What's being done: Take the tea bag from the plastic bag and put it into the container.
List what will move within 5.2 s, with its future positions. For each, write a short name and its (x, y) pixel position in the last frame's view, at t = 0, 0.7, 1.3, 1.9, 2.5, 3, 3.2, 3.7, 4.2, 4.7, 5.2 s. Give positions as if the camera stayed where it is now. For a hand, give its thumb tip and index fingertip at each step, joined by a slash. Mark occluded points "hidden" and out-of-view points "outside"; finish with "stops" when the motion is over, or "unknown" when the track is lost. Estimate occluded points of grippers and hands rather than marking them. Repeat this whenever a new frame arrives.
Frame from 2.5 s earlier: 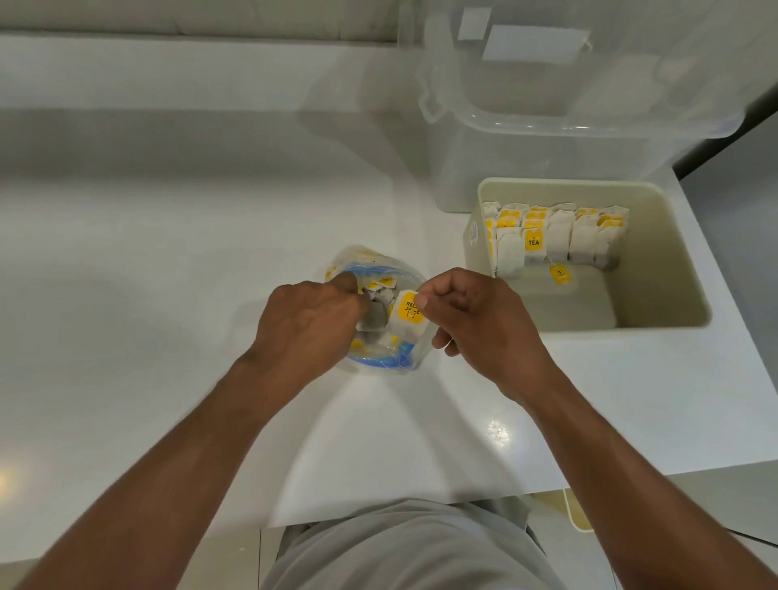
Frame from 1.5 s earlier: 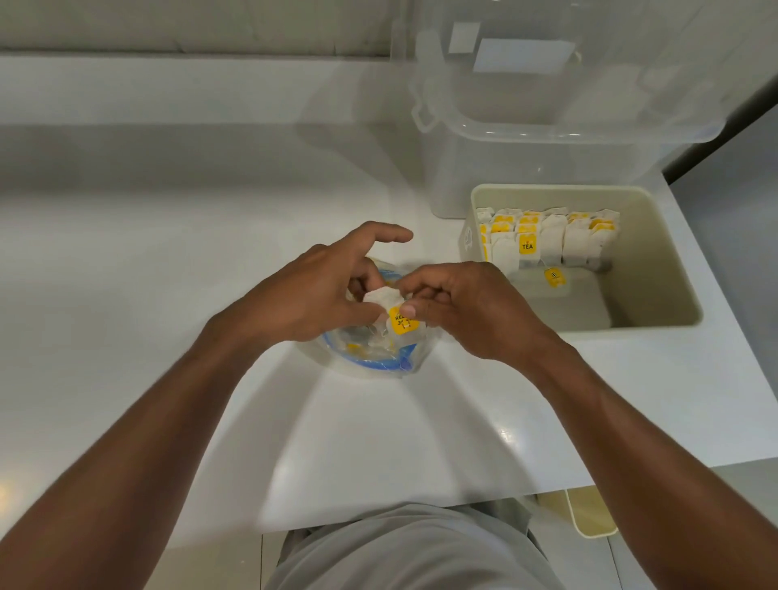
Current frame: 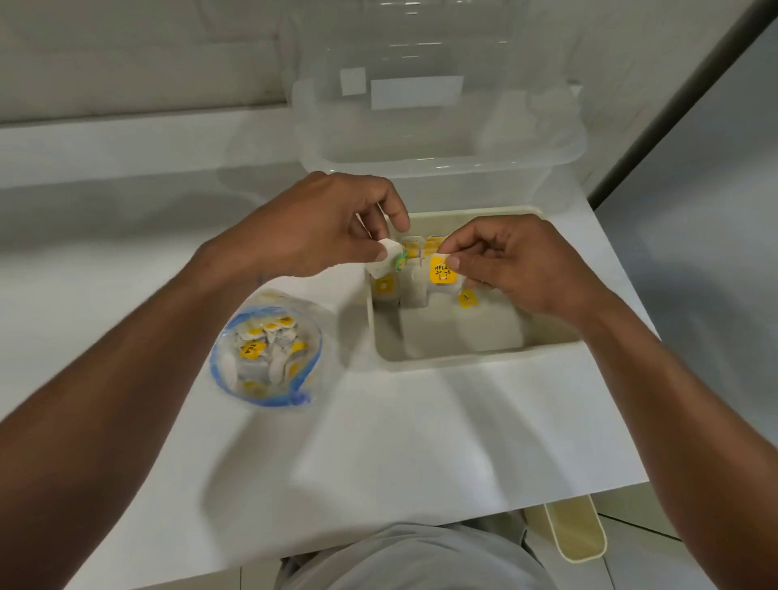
white tea bag with yellow tag: (442, 274) (493, 260) (464, 292) (463, 282) (461, 280) stops
white tea bag with green tag: (388, 259) (457, 262) (439, 297) (439, 289) (441, 287) (442, 286) (441, 284) (433, 282) stops
left hand: (386, 255)/(404, 229) (452, 255)/(463, 237) (435, 280)/(444, 267) (433, 263)/(442, 254) (435, 301)/(413, 268) (445, 294)/(416, 270) (447, 291)/(416, 273) (439, 291)/(414, 276) (299, 341)/(298, 319) (248, 365)/(246, 339) (248, 375)/(235, 345)
right hand: (452, 260)/(446, 254) (504, 249)/(500, 245) (474, 273)/(466, 278) (468, 262)/(464, 259) (464, 296)/(475, 278) (460, 292)/(476, 274) (459, 292)/(474, 273) (436, 297)/(450, 288) (342, 335)/(340, 315) (258, 360)/(254, 339) (271, 344)/(269, 305)

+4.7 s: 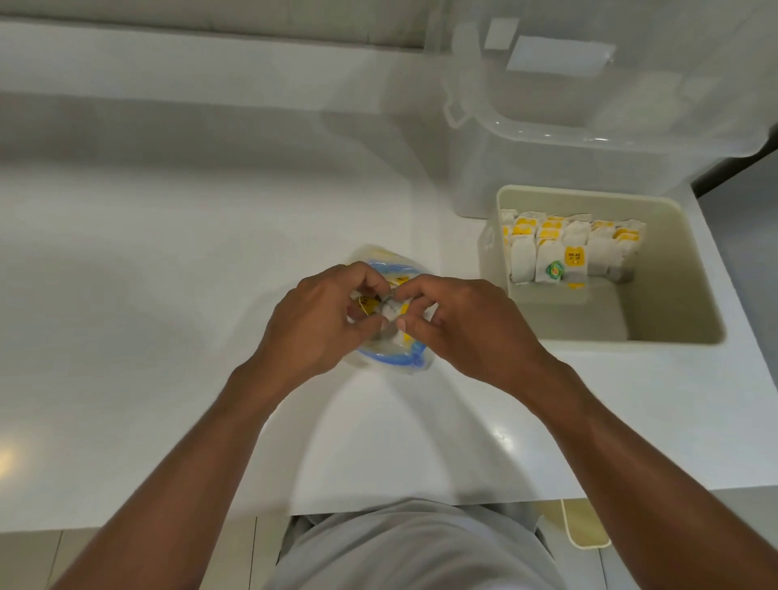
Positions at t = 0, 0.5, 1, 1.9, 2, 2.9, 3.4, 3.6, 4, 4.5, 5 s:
white tea bag with dangling tag: hidden hidden hidden hidden hidden (435, 271) (445, 257) (451, 258) (449, 263) (450, 246) (451, 222)
clear plastic bag with blue zip: (391, 311) (379, 306) (383, 298) (385, 300) (386, 299) (395, 304) (395, 304) (395, 304) (400, 302) (390, 300) (390, 300)
left hand: (383, 319)/(383, 292) (370, 329)/(357, 297) (374, 243)/(370, 234) (350, 282)/(356, 276) (359, 279)/(364, 274) (422, 258)/(422, 250) (436, 240)/(438, 225) (385, 261)/(380, 263) (395, 288)/(379, 288) (393, 257)/(391, 259) (385, 246)/(413, 260)
right hand: (401, 315)/(395, 293) (398, 301)/(397, 261) (399, 287)/(398, 258) (367, 272)/(378, 269) (380, 268)/(384, 270) (450, 247)/(432, 245) (441, 251)/(431, 251) (453, 253)/(453, 252) (451, 249)/(450, 253) (458, 232)/(453, 237) (469, 205)/(464, 215)

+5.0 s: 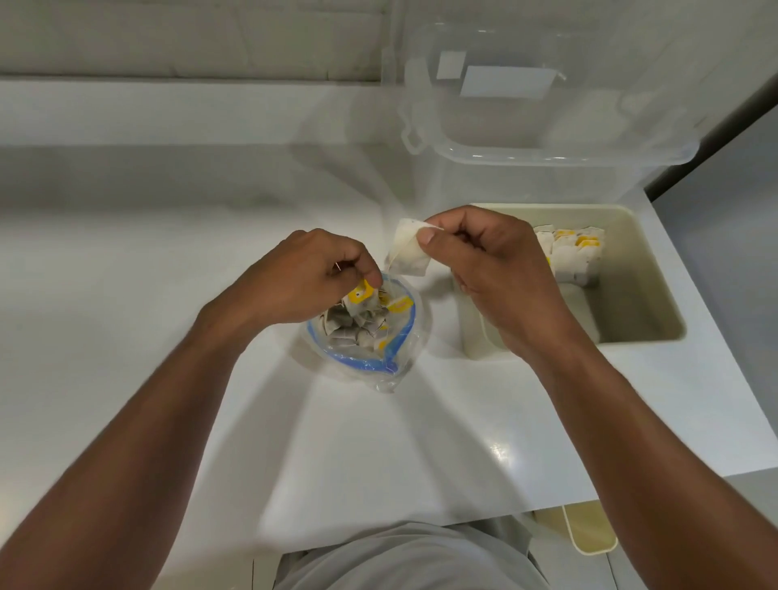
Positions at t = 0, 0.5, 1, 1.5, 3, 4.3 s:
white tea bag with dangling tag: (410, 247) (399, 249) (445, 220) (555, 201) (604, 251) (603, 277)
white tea bag with yellow tag: (361, 298) (364, 276) (399, 231) (501, 225) (561, 274) (560, 284)
left hand: (352, 273)/(380, 285) (364, 266)/(383, 263) (408, 227)/(406, 209) (518, 216)/(528, 202) (569, 256)/(571, 253) (595, 262)/(590, 261)
right hand: (424, 231)/(421, 240) (408, 242)/(411, 245) (459, 198)/(460, 208) (594, 175)/(592, 188) (624, 232)/(631, 239) (640, 226)/(639, 229)

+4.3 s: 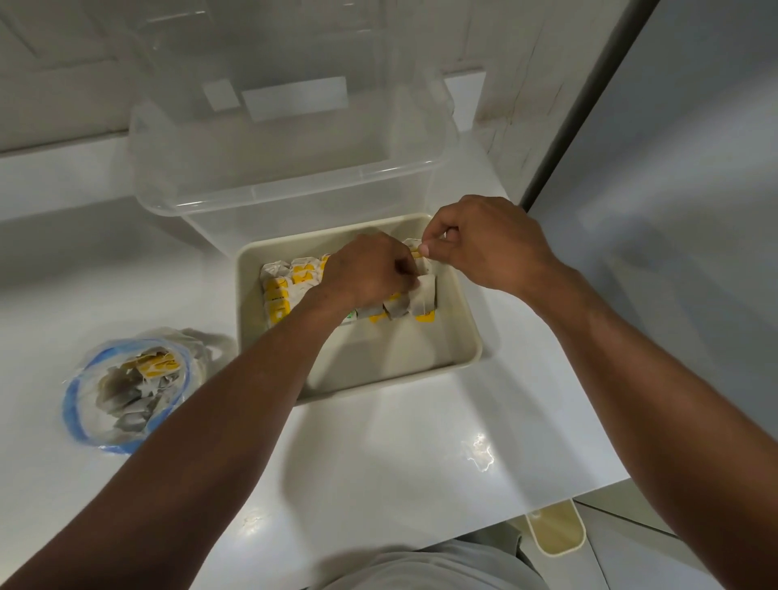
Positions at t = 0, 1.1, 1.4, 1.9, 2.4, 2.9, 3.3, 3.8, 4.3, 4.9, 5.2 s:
white tea bag with yellow tag: hidden hidden hidden hidden hidden hidden hidden hidden (159, 423) (143, 437) (136, 443)
clear plastic bag with blue zip: (134, 389) (134, 389) (134, 389) (134, 389) (134, 389) (134, 389) (134, 389) (134, 389) (141, 404) (132, 415) (127, 417)
left hand: (414, 278)/(414, 275) (388, 271)/(378, 251) (389, 294)/(369, 275) (397, 292)/(381, 269) (391, 283)/(376, 263) (394, 290)/(371, 268) (302, 316)/(291, 291) (140, 398)/(131, 378) (141, 429)/(133, 378) (130, 450)/(125, 426) (108, 434)/(111, 432)
right hand: (418, 240)/(427, 241) (428, 288)/(421, 283) (413, 333)/(405, 321) (411, 324)/(408, 316) (416, 309)/(416, 283) (399, 307)/(402, 297) (335, 307)/(337, 278) (147, 391)/(141, 371) (167, 426)/(173, 408) (141, 431)/(130, 404) (137, 435)/(138, 415)

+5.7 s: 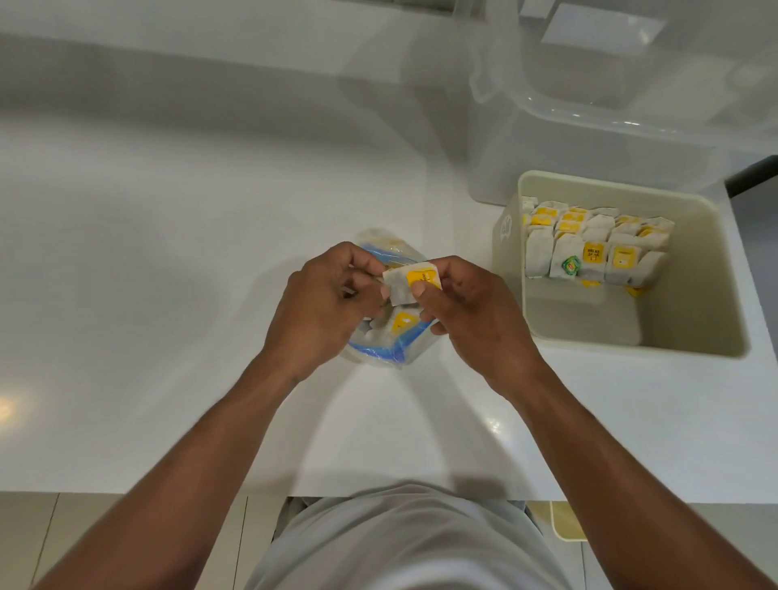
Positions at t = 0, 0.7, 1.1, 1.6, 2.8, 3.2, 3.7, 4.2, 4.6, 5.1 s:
white tea bag with yellow tag: (412, 282) (433, 278) (452, 266) (430, 290) (414, 301) (442, 286) (595, 252) (618, 258) (572, 281) (543, 270)
white tea bag with yellow tag: hidden hidden hidden (391, 282) (392, 266) (417, 272) (576, 235) (599, 248) (563, 279) (540, 261)
left hand: (379, 287)/(378, 275) (403, 298)/(385, 302) (389, 294)/(386, 292) (381, 268)/(413, 272) (395, 259)/(393, 236) (422, 264)/(429, 243) (568, 229)/(596, 209) (580, 231)/(592, 231) (556, 253)/(558, 255) (545, 211)/(535, 221)
right hand: (419, 279)/(415, 282) (441, 268)/(439, 268) (459, 260)/(458, 261) (432, 287)/(436, 283) (421, 298)/(421, 282) (449, 282)/(454, 272) (615, 242)/(617, 232) (630, 249)/(631, 242) (581, 274)/(583, 269) (555, 260)/(553, 248)

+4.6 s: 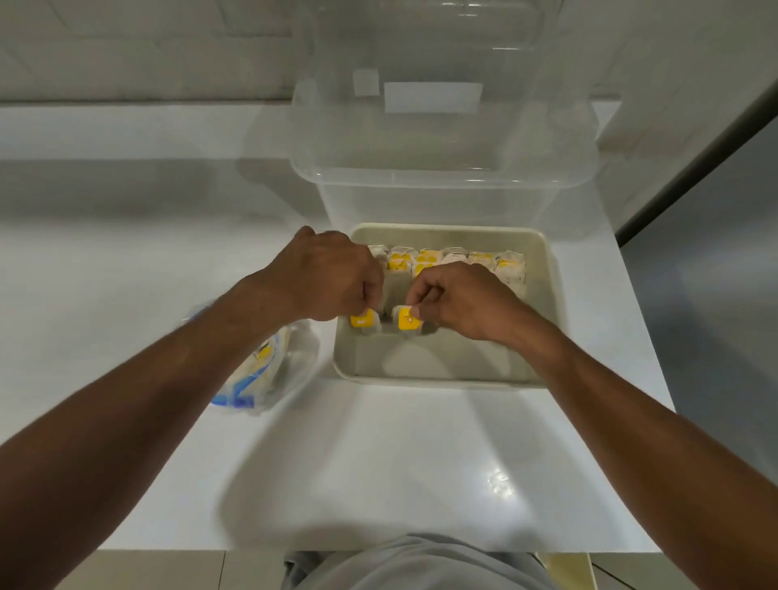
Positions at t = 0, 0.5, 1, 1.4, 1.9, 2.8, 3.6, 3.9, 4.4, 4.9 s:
white tea bag with yellow tag: (407, 320) (404, 311) (397, 311) (397, 309) (398, 305) (387, 304) stops
white tea bag with yellow tag: (363, 321) (370, 305) (370, 311) (372, 320) (365, 315) (349, 305) stops
white tea bag with yellow tag: hidden hidden hidden hidden hidden hidden hidden (226, 377) (216, 353) (238, 349)
clear plastic bag with blue zip: (253, 365) (253, 365) (253, 365) (253, 365) (253, 365) (253, 365) (242, 357) (230, 355) (203, 359) (239, 358)
left hand: (370, 296)/(373, 298) (378, 257)/(374, 267) (368, 259)/(363, 265) (380, 301)/(364, 273) (388, 291)/(376, 267) (225, 345)/(226, 323) (208, 373)/(217, 360) (205, 354)/(201, 354) (193, 346)/(189, 344) (224, 353)/(226, 346)
right hand: (412, 313)/(412, 308) (410, 301)/(411, 289) (405, 287)/(416, 282) (394, 318)/(427, 293) (394, 312)/(420, 282) (237, 364)/(239, 344) (254, 385)/(251, 351) (237, 370)/(238, 355) (225, 347)/(229, 338) (245, 335)/(249, 331)

